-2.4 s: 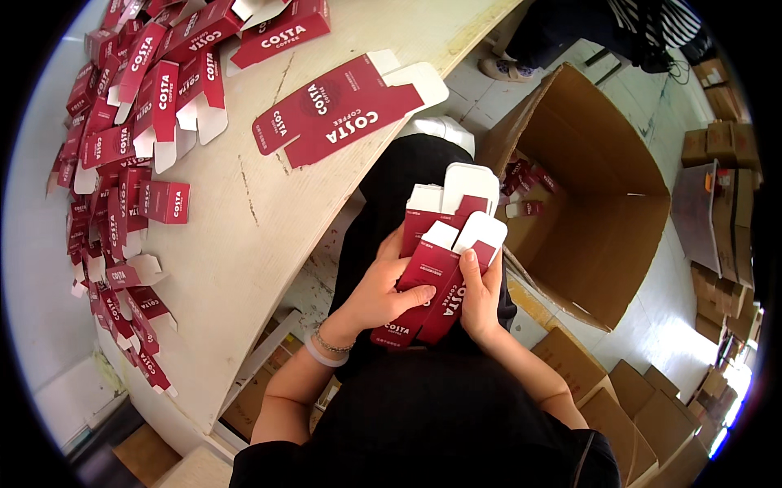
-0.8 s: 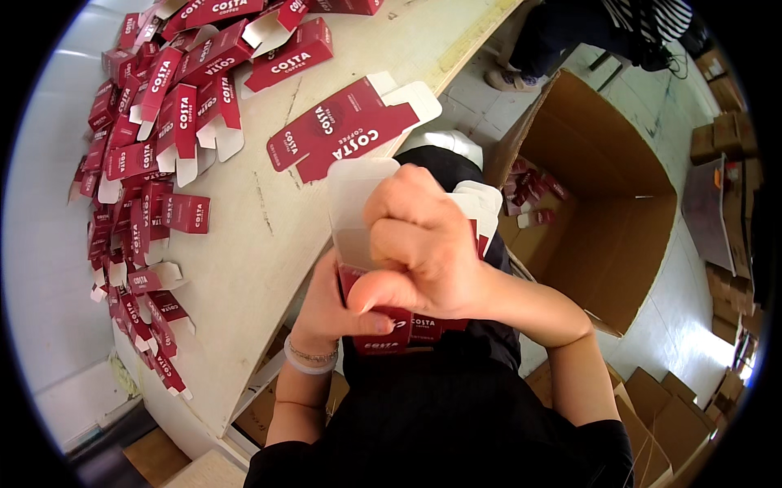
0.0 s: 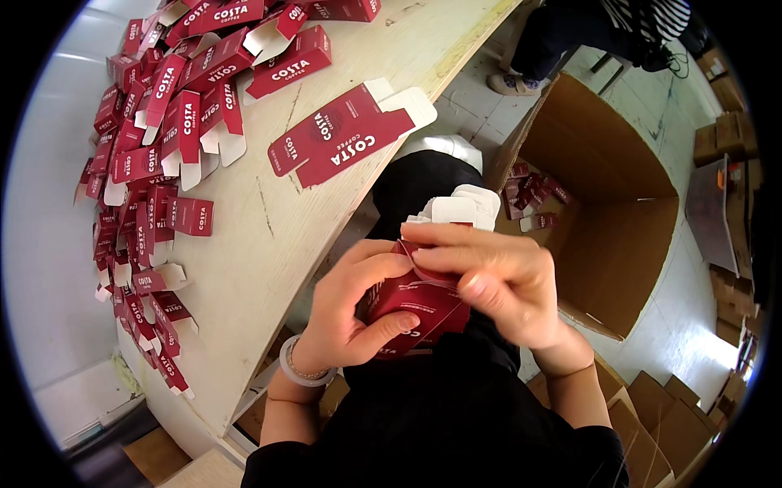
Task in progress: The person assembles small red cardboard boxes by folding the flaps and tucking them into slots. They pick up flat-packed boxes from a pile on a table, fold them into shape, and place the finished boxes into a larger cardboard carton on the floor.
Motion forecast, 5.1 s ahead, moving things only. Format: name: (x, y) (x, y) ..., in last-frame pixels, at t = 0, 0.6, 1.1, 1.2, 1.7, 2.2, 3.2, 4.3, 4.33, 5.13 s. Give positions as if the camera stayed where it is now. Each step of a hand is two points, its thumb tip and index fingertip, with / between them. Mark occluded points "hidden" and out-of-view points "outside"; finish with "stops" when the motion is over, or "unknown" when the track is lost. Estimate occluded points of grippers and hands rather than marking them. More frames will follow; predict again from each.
red Costa box: (413, 299) (431, 286) (485, 278) (594, 234) hidden hidden hidden hidden hidden hidden
red Costa box: (346, 133) (346, 133) (346, 133) (346, 133) (353, 148) (359, 143) (396, 216) (459, 251) (460, 252) (491, 243)
left hand: (420, 317)/(407, 258) (438, 317)/(405, 243) (450, 277)/(405, 202) (402, 173)/(337, 103) (366, 181)/(355, 152) (363, 191)/(339, 111) (418, 312)/(429, 198) (462, 296)/(445, 221) (462, 296)/(442, 217) (512, 269)/(471, 136)
right hand: (466, 281)/(422, 252) (468, 260)/(446, 234) (544, 237)/(530, 200) (656, 187)/(636, 161) (614, 175)/(610, 166) (500, 182)/(487, 163) (446, 208)/(424, 180) (489, 237)/(483, 196) (489, 239)/(482, 199) (502, 243)/(492, 211)

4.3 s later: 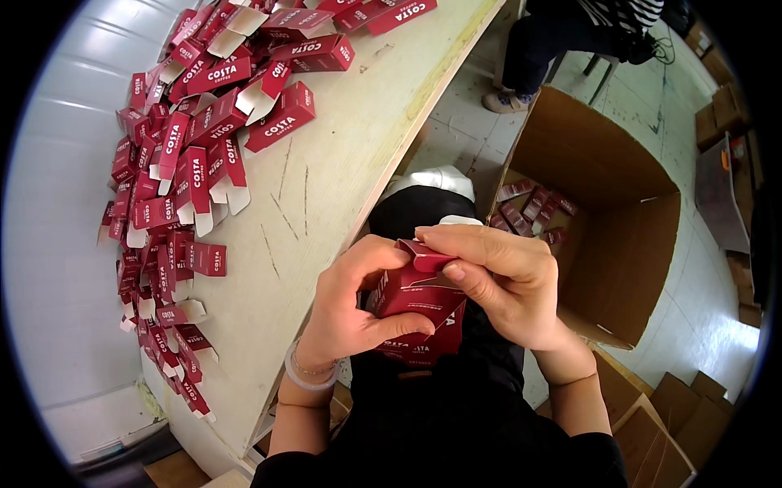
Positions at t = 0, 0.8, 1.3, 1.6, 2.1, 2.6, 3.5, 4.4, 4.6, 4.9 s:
red Costa box: (415, 290) (462, 272) hidden hidden hidden hidden hidden hidden hidden hidden
red Costa box: hidden hidden (508, 232) (513, 237) (519, 244) (525, 251) (551, 194) (446, 311) (423, 323) (429, 312)
stack of flat red Costa boxes: (428, 342) (428, 342) (445, 279) (415, 286) (405, 285) (443, 269) (430, 310) (428, 254) stops
left hand: (431, 327)/(404, 259) (475, 300)/(427, 181) (443, 308)/(440, 241) (424, 305)/(409, 244) (419, 300)/(405, 237) (449, 291)/(442, 227) (437, 311)/(423, 239) (446, 334)/(440, 285) (428, 333)/(405, 272) (436, 338)/(398, 273)
right hand: (442, 277)/(430, 242) (466, 277)/(446, 250) (544, 244)/(543, 243) (510, 254)/(508, 257) (533, 258)/(532, 262) (522, 249)/(523, 254) (567, 208)/(565, 199) (453, 284)/(427, 241) (433, 328)/(411, 278) (438, 296)/(424, 269)

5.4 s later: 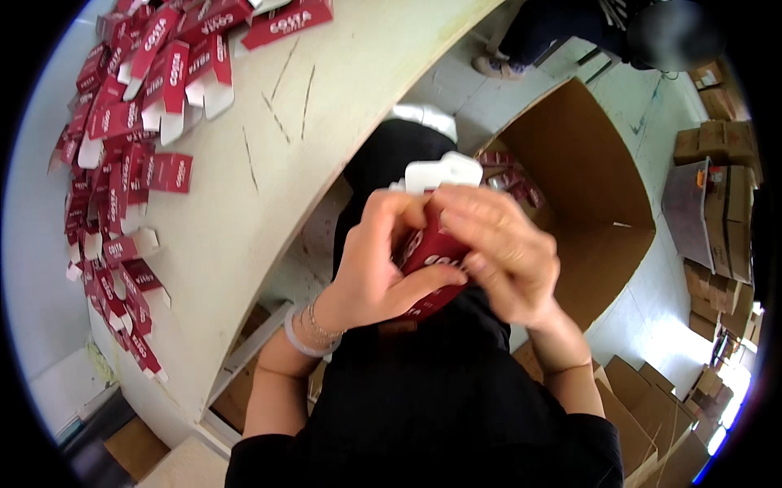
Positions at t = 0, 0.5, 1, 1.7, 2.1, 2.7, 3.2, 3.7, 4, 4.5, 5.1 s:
stack of flat red Costa boxes: (440, 177) (440, 177) (420, 251) (416, 239) (420, 230) (397, 249) (411, 257) (436, 233) (463, 178) stops
black phone: hidden hidden hidden hidden hidden (157, 428) (169, 412) stops
red Costa box: hidden hidden hidden hidden hidden hidden hidden (425, 258) (438, 280) (377, 265) (401, 233)
left hand: (457, 275)/(426, 213) (368, 365)/(380, 359) (398, 354)/(393, 350) (435, 319)/(428, 312) (347, 383)/(343, 379) (165, 408)/(168, 409) (232, 334)/(210, 308) (429, 285)/(390, 208) (374, 313)/(384, 188) (379, 297)/(352, 191) (417, 259)/(405, 194)
right hand: (465, 262)/(449, 218) (467, 250)/(468, 211) (390, 248)/(382, 217) (395, 224)/(384, 200) (403, 210)/(394, 186) (401, 225)/(389, 199) (415, 236)/(396, 211) (422, 223)/(441, 217) (405, 240)/(443, 237) (401, 273)/(420, 215) (480, 195)/(417, 180)

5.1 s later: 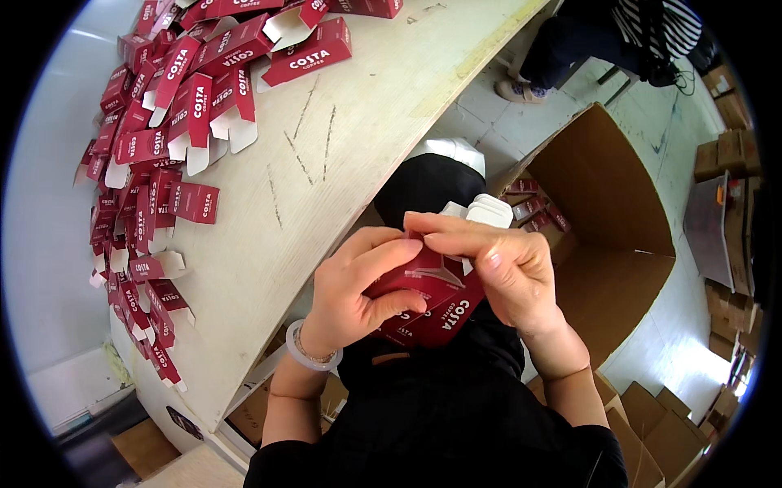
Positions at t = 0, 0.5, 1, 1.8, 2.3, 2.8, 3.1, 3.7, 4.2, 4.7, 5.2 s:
stack of flat red Costa boxes: (452, 305) (452, 305) (452, 305) (452, 305) (452, 305) (452, 305) (452, 305) (449, 276) (447, 256) (447, 259) (464, 231)
red Costa box: (415, 283) (422, 282) (583, 271) hidden hidden hidden hidden hidden hidden hidden hidden
red Costa box: hidden hidden (449, 299) (437, 327) (435, 295) (443, 289) (445, 291) hidden hidden hidden hidden
red Costa box: hidden hidden hidden hidden hidden hidden hidden hidden hidden (432, 304) (452, 316)
left hand: (431, 305)/(420, 245) (447, 311)/(403, 235) (417, 289)/(391, 237) (425, 375)/(407, 258) (435, 322)/(411, 237) (449, 327)/(442, 279) (452, 339)/(418, 256) (425, 301)/(401, 245) (419, 294)/(415, 279) (399, 284)/(396, 269) (412, 288)/(369, 224)
right hand: (489, 251)/(430, 234) (453, 301)/(424, 246) (602, 230)/(595, 210) (424, 323)/(452, 306) (426, 291)/(448, 260) (477, 297)/(454, 272) (477, 295)/(463, 267) (549, 244)/(551, 223) (423, 280)/(441, 264) (423, 258)/(450, 260) (459, 261)/(481, 264)

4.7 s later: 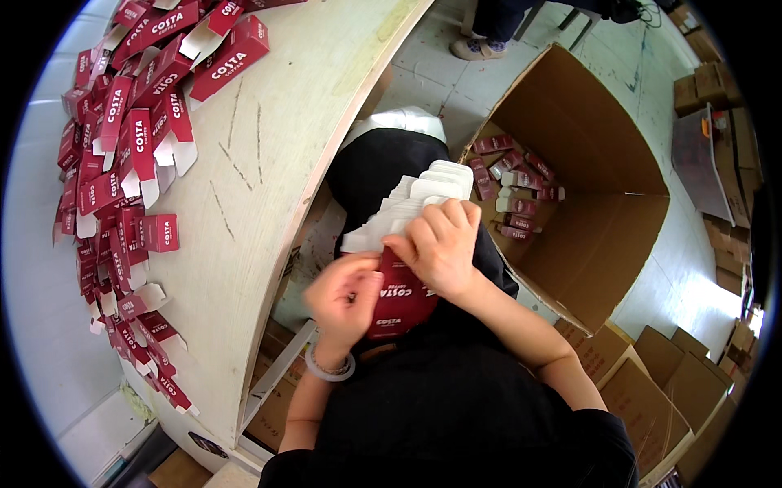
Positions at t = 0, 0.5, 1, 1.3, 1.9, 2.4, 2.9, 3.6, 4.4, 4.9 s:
stack of flat red Costa boxes: (409, 238) (427, 202) (427, 202) (427, 202) (427, 202) (427, 202) (427, 202) (427, 202) (406, 241) (416, 246)
red Costa box: (406, 287) (431, 296) (446, 297) (473, 277) (444, 305) (411, 303) (415, 284) (482, 260) hidden hidden
small stack of flat red Costa boxes: hidden (389, 267) (413, 278) (383, 276) (217, 224) stops
left hand: (368, 271)/(362, 256) (389, 270)/(333, 214) (412, 294)/(376, 251) (383, 283)/(360, 244) (358, 323)/(288, 210) (404, 316)/(358, 229) (429, 321)/(410, 266) (421, 292)/(373, 228) (407, 295)/(397, 278) (379, 272)/(374, 226)
right hand: (388, 240)/(417, 237) (426, 237)/(454, 234) (461, 232)/(468, 241) (500, 208)/(494, 232) (455, 278)/(478, 240) (416, 311)/(428, 270) (468, 232)/(416, 243) (513, 244)/(495, 215) (397, 262)/(424, 247) (405, 255)/(431, 241)

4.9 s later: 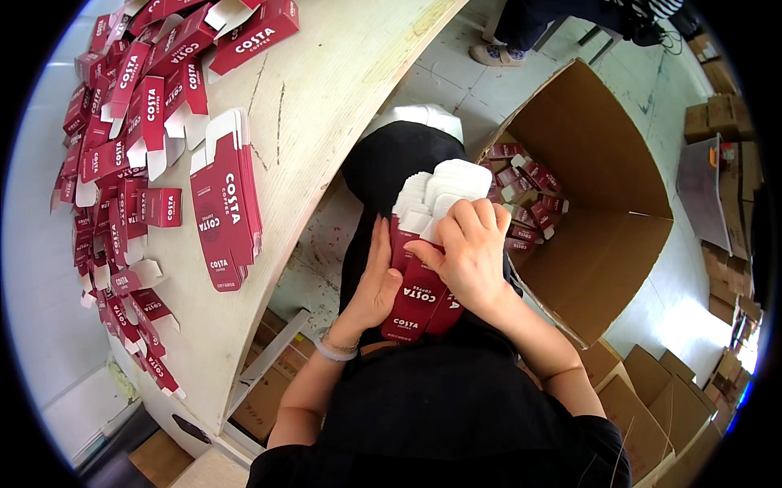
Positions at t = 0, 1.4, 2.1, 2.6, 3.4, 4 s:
stack of flat red Costa boxes: (428, 244) (440, 206) (440, 206) (445, 252) (444, 263) (454, 265)
red Costa box: (428, 287) (430, 289) (443, 291) hidden hidden hidden
left hand: (388, 267)/(384, 220) (436, 318)/(408, 266) (453, 307)/(425, 279) (438, 295)/(400, 218) (441, 295)/(414, 228) (447, 294)/(427, 232)
right hand: (416, 251)/(443, 239) (496, 247)/(431, 252) (459, 304)/(449, 269) (500, 208)/(509, 167) (451, 293)/(467, 271) (454, 282)/(478, 259)

